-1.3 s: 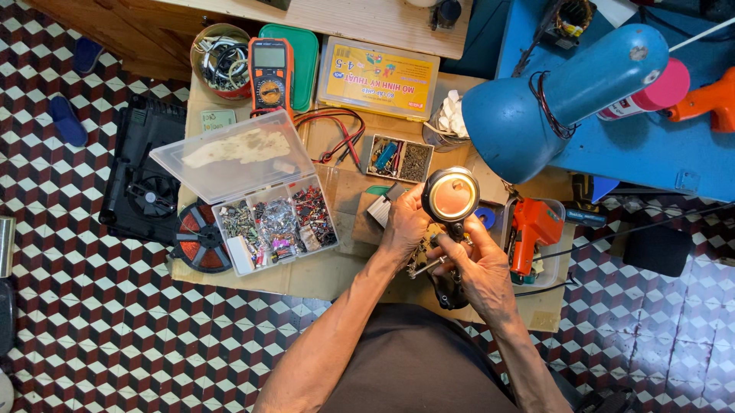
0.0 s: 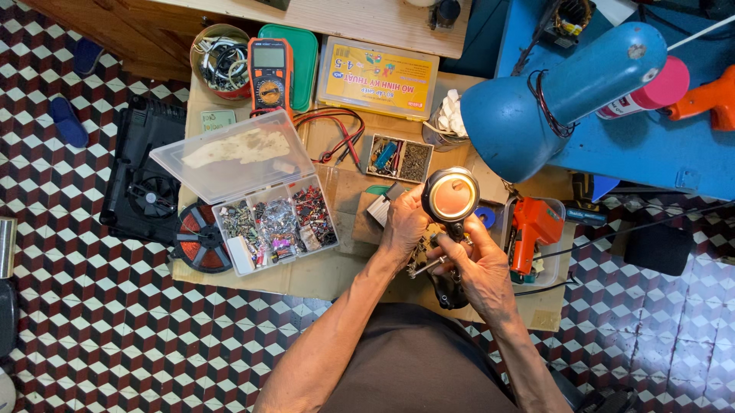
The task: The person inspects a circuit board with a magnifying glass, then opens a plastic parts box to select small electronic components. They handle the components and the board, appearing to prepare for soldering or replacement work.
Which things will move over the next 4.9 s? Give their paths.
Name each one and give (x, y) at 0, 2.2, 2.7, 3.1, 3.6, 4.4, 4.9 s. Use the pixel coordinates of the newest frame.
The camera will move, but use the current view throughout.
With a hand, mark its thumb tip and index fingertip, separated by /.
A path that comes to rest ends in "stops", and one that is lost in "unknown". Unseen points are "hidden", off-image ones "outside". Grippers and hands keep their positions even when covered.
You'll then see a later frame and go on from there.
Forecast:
yellow circuit board with heatsink: (423, 239) (402, 227) stops
left hand: (439, 205)/(449, 191) (372, 252)/(379, 247) (413, 294)/(418, 291) (395, 270)/(400, 268) (407, 260)/(405, 268) (349, 287)/(368, 277) (326, 270)/(335, 263)
right hand: (443, 240)/(441, 216) (625, 227)/(612, 232) (425, 289)/(422, 283) (452, 260)/(445, 257) (450, 245)/(443, 243) (370, 275)/(367, 264) (347, 279)/(352, 267)

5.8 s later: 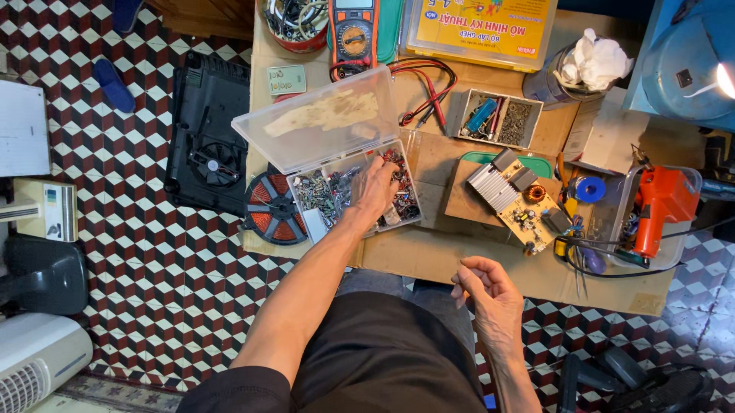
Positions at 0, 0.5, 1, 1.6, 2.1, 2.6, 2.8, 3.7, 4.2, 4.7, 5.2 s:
clear plastic parts box with hinged lid: (353, 189) (353, 189) (353, 189) (353, 189) (353, 189) (354, 197) (355, 198) (334, 197) (408, 70) (465, 26) (464, 37)
left hand: (397, 184)/(396, 171) (394, 179)/(392, 176) (399, 187)/(397, 174) (387, 179)/(388, 174) (365, 178)/(370, 176) (298, 178)/(292, 176) (290, 174)/(292, 174) (256, 170)/(268, 169) outside outside outside
right hand: (465, 273)/(463, 263) (464, 270)/(461, 261) (460, 270)/(457, 260) (458, 269)/(454, 259) (453, 264)/(451, 254) (411, 244)/(422, 229) (410, 239)/(422, 227) (408, 231)/(408, 219) (491, 142)/(491, 127) (518, 103)/(521, 96) (515, 101)/(519, 102)

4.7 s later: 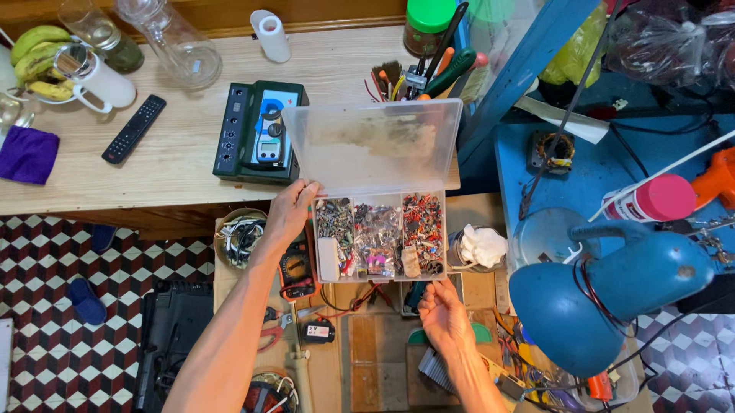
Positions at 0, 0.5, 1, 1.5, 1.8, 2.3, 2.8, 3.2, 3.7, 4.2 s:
yellow circuit board with heatsink: (471, 374) (471, 374) (471, 374) (471, 374) (471, 374) (458, 391) (455, 380) (483, 376) (505, 370) (499, 372)
clear plastic parts box with hinged lid: (379, 233) (384, 230) (386, 233) (392, 243) stops
left hand: (313, 187)/(319, 190) (324, 188)/(328, 186) (327, 199)/(319, 183) outside outside outside outside outside/(476, 407) (509, 406)/(505, 395) (510, 409)/(505, 401)
right hand: (437, 286)/(439, 276) (438, 276)/(442, 273) (429, 289)/(433, 278) outside outside outside outside/(489, 390) outside/(519, 380) outside/(550, 378) outside/(541, 380)

